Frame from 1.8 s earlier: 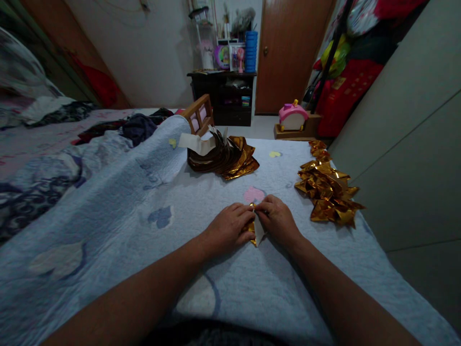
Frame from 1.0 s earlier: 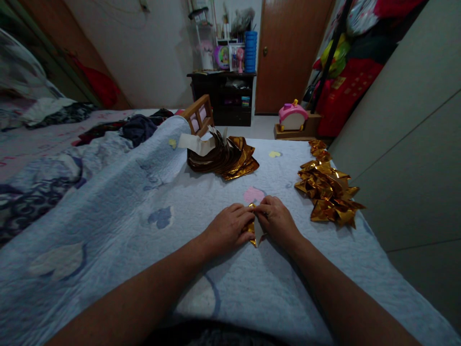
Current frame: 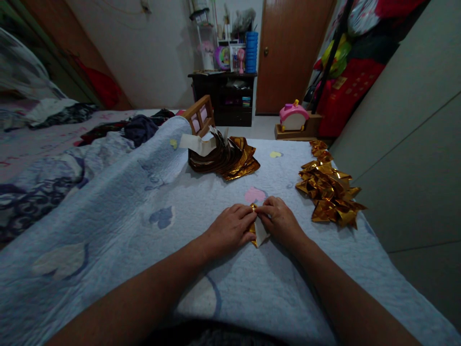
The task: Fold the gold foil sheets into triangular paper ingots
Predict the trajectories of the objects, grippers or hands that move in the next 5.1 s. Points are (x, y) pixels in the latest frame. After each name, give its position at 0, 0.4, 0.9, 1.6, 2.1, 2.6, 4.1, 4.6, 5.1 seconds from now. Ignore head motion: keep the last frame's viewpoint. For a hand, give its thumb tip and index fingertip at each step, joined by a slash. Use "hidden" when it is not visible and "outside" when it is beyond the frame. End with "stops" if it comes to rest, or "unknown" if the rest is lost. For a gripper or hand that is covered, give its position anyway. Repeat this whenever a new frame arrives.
left hand: (255, 237)/(259, 218) (256, 235)/(260, 217) (256, 236)/(260, 218) (255, 235)/(260, 216) (254, 235)/(259, 214) (254, 235)/(261, 218) (247, 225)/(259, 214) (257, 239)/(255, 222) (248, 229)/(256, 225)
right hand: (258, 213)/(253, 214) (261, 212)/(251, 210) (259, 212)/(252, 210) (259, 212)/(252, 211) (260, 212)/(251, 209) (259, 213)/(251, 209) (275, 220)/(263, 216) (278, 218)/(261, 208) (268, 218)/(256, 214)

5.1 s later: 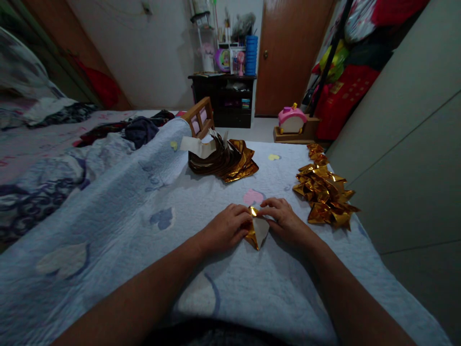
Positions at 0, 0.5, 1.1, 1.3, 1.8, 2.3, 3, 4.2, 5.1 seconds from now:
gold foil paper ingot: (256, 229) (252, 212) (254, 207) (253, 208) (256, 216) (254, 216) stops
left hand: (246, 231)/(254, 226) (235, 214)/(238, 211) (243, 215)/(241, 209) (240, 213)/(241, 210) (241, 219)/(244, 222) (242, 224)/(245, 224) (247, 225)/(246, 227) (243, 215)/(243, 217) (243, 215)/(242, 213)
right hand: (266, 219)/(254, 216) (270, 210)/(259, 208) (272, 208)/(264, 207) (271, 213)/(265, 213) (271, 217)/(266, 212) (270, 219)/(265, 219) (267, 218)/(261, 223) (262, 211)/(261, 215) (262, 210)/(263, 214)

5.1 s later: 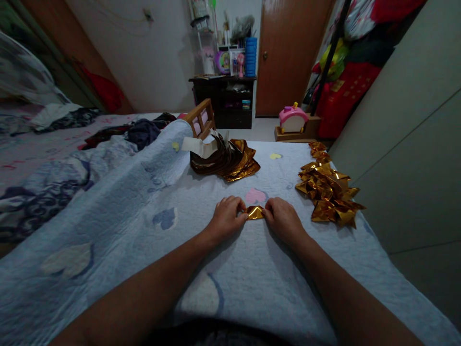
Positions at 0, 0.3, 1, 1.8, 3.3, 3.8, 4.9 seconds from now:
left hand: (245, 214)/(244, 212) (246, 215)/(245, 214) (252, 213)/(248, 217) (252, 217)/(254, 219) (240, 219)/(247, 217) (246, 228)/(247, 218) (247, 215)/(249, 212)
right hand: (265, 209)/(266, 213) (264, 211)/(263, 211) (264, 211)/(263, 216) (263, 212)/(260, 216) (274, 216)/(275, 209) (268, 221)/(263, 215) (267, 215)/(263, 213)

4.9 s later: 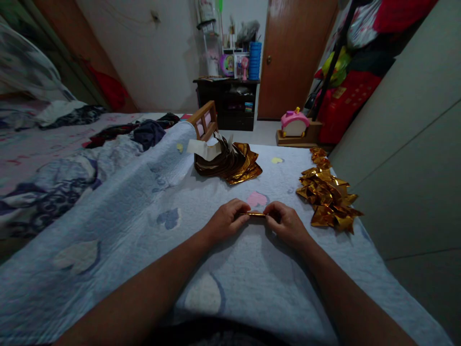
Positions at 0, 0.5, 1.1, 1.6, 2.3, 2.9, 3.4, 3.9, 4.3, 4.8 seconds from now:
gold foil paper ingot: (256, 214) (257, 217) (256, 217) (258, 224) (258, 212) (257, 211) (257, 216) (257, 217) (259, 216) (258, 220)
right hand: (268, 218)/(264, 216) (267, 217)/(265, 217) (266, 217)/(268, 219) (268, 223)/(267, 223) (269, 222)/(265, 212) (270, 220)/(267, 217) (271, 225)/(271, 220) stops

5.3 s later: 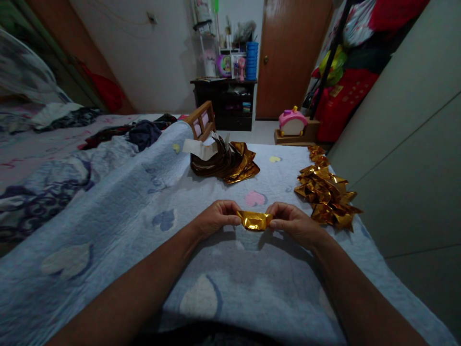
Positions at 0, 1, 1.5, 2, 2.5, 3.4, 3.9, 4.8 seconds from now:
gold foil paper ingot: (254, 221) (256, 218) (256, 215) (255, 211) (258, 206) (271, 192) (308, 176) hidden
left hand: (243, 222)/(240, 218) (244, 219)/(241, 216) (246, 216)/(242, 214) (246, 209)/(244, 209) (242, 213)/(248, 214) (241, 216)/(243, 189) (242, 221)/(249, 196) (242, 224)/(253, 203)
right hand: (269, 224)/(272, 221) (270, 219)/(272, 219) (269, 216)/(272, 216) (269, 214)/(271, 212) (272, 209)/(271, 202) (279, 200)/(285, 201) (300, 189)/(306, 190) (287, 194)/(284, 186)

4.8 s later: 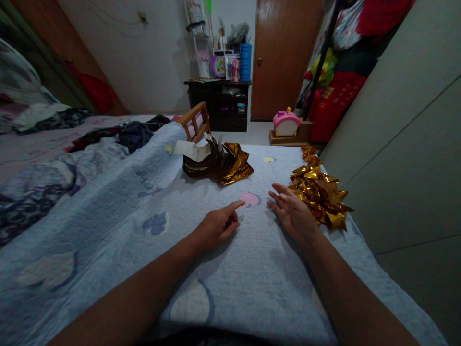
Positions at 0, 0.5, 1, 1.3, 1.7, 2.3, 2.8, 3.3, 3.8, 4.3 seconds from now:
flat gold foil sheet: (236, 169) (236, 169) (236, 169) (236, 169) (236, 169) (236, 169) (239, 166) (241, 165) (243, 165) (244, 176)
left hand: (236, 225)/(246, 205) (236, 226)/(247, 208) (235, 220)/(242, 211) (235, 219)/(242, 214) (232, 250)/(237, 238) (232, 189)/(231, 189) (230, 182)/(231, 182) (228, 178)/(229, 179) (232, 177)/(233, 178) (233, 190)/(233, 193)
right hand: (280, 194)/(277, 187) (283, 192)/(282, 189) (287, 191)/(295, 181) (294, 189)/(303, 180) (283, 195)/(282, 189) (285, 195)/(288, 188) (284, 197)/(288, 188) (285, 198)/(288, 189) (283, 199)/(286, 190) (278, 201)/(278, 192)

